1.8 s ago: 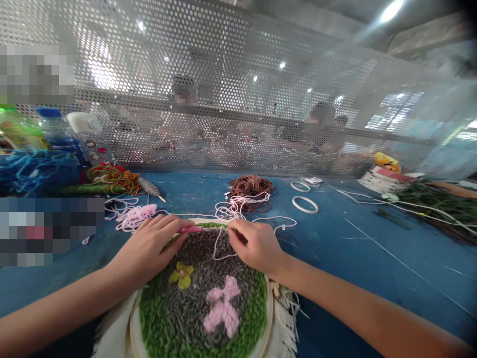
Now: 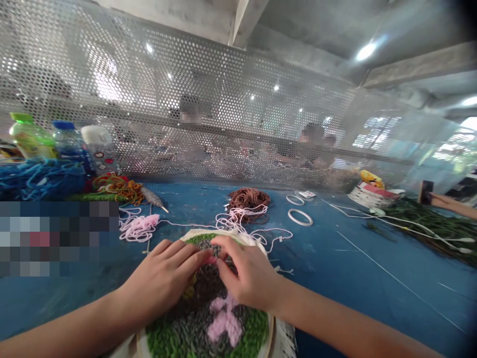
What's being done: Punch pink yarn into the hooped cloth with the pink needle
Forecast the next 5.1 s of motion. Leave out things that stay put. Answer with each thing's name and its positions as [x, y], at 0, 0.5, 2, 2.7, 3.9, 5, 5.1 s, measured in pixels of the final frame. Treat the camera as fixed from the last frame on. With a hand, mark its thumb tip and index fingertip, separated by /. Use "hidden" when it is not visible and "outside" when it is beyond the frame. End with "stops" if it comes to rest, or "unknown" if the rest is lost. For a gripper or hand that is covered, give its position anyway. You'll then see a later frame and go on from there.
pink punch needle: [210, 260] [208, 255] [206, 242] [208, 242] [211, 239] [203, 249] [202, 250]
thin wire needle threader: hidden hidden [176, 225] [174, 231] [184, 229] [170, 247] [170, 246]
left hand: [194, 266]/[210, 256] [189, 263]/[208, 253] [162, 231]/[162, 237] [157, 230]/[152, 237] [172, 229]/[174, 229] [169, 244]/[158, 256] [169, 244]/[157, 253]
right hand: [224, 262]/[213, 247] [222, 256]/[217, 248] [222, 247]/[224, 249] [217, 247]/[219, 250] [222, 245]/[222, 248] [221, 258]/[217, 254] [220, 262]/[217, 256]

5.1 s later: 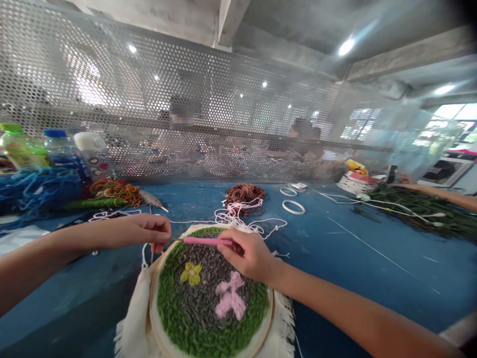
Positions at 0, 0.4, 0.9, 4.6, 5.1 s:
pink punch needle: [205, 241] [206, 244] [205, 250] [210, 242] [244, 233]
thin wire needle threader: [174, 240] [173, 238] [174, 245] [195, 190] [195, 190]
left hand: [173, 237]/[163, 247] [171, 236]/[164, 243] [172, 234]/[166, 241] [196, 244]/[185, 254] [206, 262]/[200, 276]
right hand: [222, 249]/[219, 245] [221, 253]/[219, 249] [221, 258]/[219, 255] [203, 248]/[191, 274] [209, 257]/[204, 254]

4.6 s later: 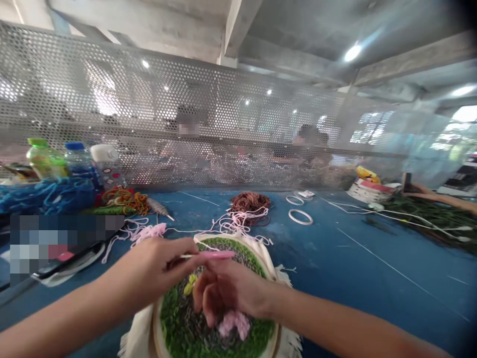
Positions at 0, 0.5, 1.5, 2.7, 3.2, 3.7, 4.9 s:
pink punch needle: [215, 256] [249, 246] [261, 210] [237, 250] [235, 245] [229, 244] [225, 244]
embroidery hoop with cloth: [218, 303] [218, 303] [218, 303] [249, 311] [253, 309] [253, 306] [250, 310]
left hand: [201, 258]/[190, 267] [210, 276]/[205, 289] [209, 276]/[193, 291] [206, 266]/[184, 298] [205, 258]/[203, 280] [202, 255]/[201, 261] [204, 260]/[212, 262]
right hand: [207, 262]/[195, 289] [213, 270]/[209, 267] [258, 196]/[258, 207] [236, 230]/[236, 241] [240, 224]/[236, 236] [239, 226]/[232, 239] [226, 226]/[225, 239]

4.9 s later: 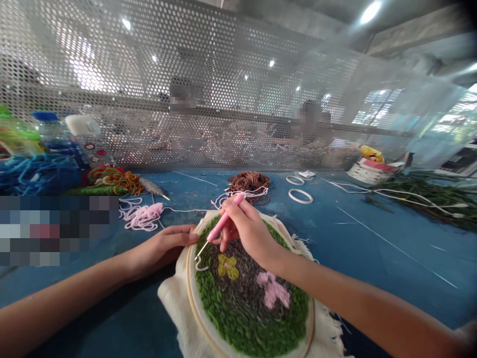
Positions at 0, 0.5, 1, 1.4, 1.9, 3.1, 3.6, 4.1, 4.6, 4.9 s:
pink punch needle: [223, 221] [215, 228] [210, 237] [229, 227] [235, 222] [239, 220] [232, 230] [215, 233] [234, 217] [225, 231]
embroidery hoop with cloth: [250, 284] [250, 284] [250, 284] [259, 279] [261, 280] [259, 281] stops
left hand: [201, 238]/[209, 240] [200, 236]/[203, 246] [195, 241]/[209, 245] [200, 256]/[221, 249] [202, 258]/[220, 246] [207, 265]/[227, 232] [202, 269]/[225, 239] [203, 268]/[223, 247] [203, 266]/[220, 257] [202, 270]/[223, 251]
right hand: [224, 201]/[224, 215] [208, 224]/[212, 232] [195, 248]/[199, 259] [221, 227]/[217, 237] [228, 218]/[224, 232] [236, 213]/[231, 226] [218, 233]/[217, 243] [200, 248]/[208, 258] [227, 212]/[225, 229] [211, 237]/[213, 248]

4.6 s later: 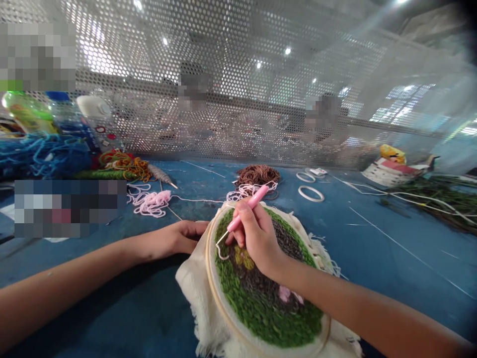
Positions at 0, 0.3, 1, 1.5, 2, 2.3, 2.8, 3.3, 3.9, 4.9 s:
pink punch needle: [246, 209] [236, 223] [248, 211] [234, 215] [233, 216] [234, 217] [239, 220] [200, 222] [230, 215] [215, 199]
embroidery hoop with cloth: [268, 277] [268, 278] [267, 277] [263, 277] [262, 277] [264, 282] [263, 282] [259, 281] stops
pink yarn: [244, 192] [245, 192] [245, 192] [243, 192] [243, 194] [242, 195] [237, 198] [234, 200] stops
left hand: [211, 256]/[228, 248] [210, 260]/[232, 243] [206, 258]/[224, 250] [174, 246]/[173, 252] [208, 265]/[197, 275] [224, 283]/[211, 291] [222, 280]/[224, 276] [219, 283]/[218, 288] [221, 288]/[229, 279] [222, 286]/[232, 277]
right hand: [239, 203]/[235, 220] [222, 227]/[222, 238] [241, 205]/[236, 223] [226, 212]/[225, 225] [224, 213]/[222, 223] [223, 218]/[222, 226] [229, 221]/[226, 231] [194, 237]/[202, 242] [216, 220]/[217, 232] [202, 203]/[211, 215]

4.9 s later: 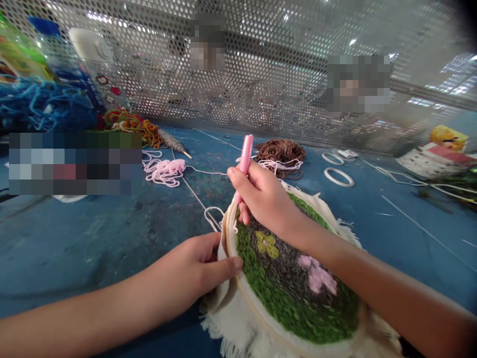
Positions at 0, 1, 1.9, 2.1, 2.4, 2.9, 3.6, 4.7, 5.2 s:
pink punch needle: [244, 167] [252, 173] [249, 171] [227, 181] [256, 172] [233, 180] [270, 167] [230, 225] [220, 268]
pink yarn: [265, 167] [269, 167] [271, 168] [268, 171] [274, 165] [268, 171] [256, 176] [274, 178] [277, 181]
left hand: [252, 267]/[258, 256] [247, 269]/[256, 256] [248, 267]/[251, 259] [248, 268]/[248, 261] [249, 269]/[255, 256] stops
right hand: [229, 171]/[237, 187] [242, 164]/[243, 183] [233, 177]/[238, 192] [218, 194]/[232, 207] [244, 166]/[245, 186] [225, 188]/[234, 201] [259, 160]/[257, 179] [211, 253]/[224, 269] [198, 317]/[207, 324]

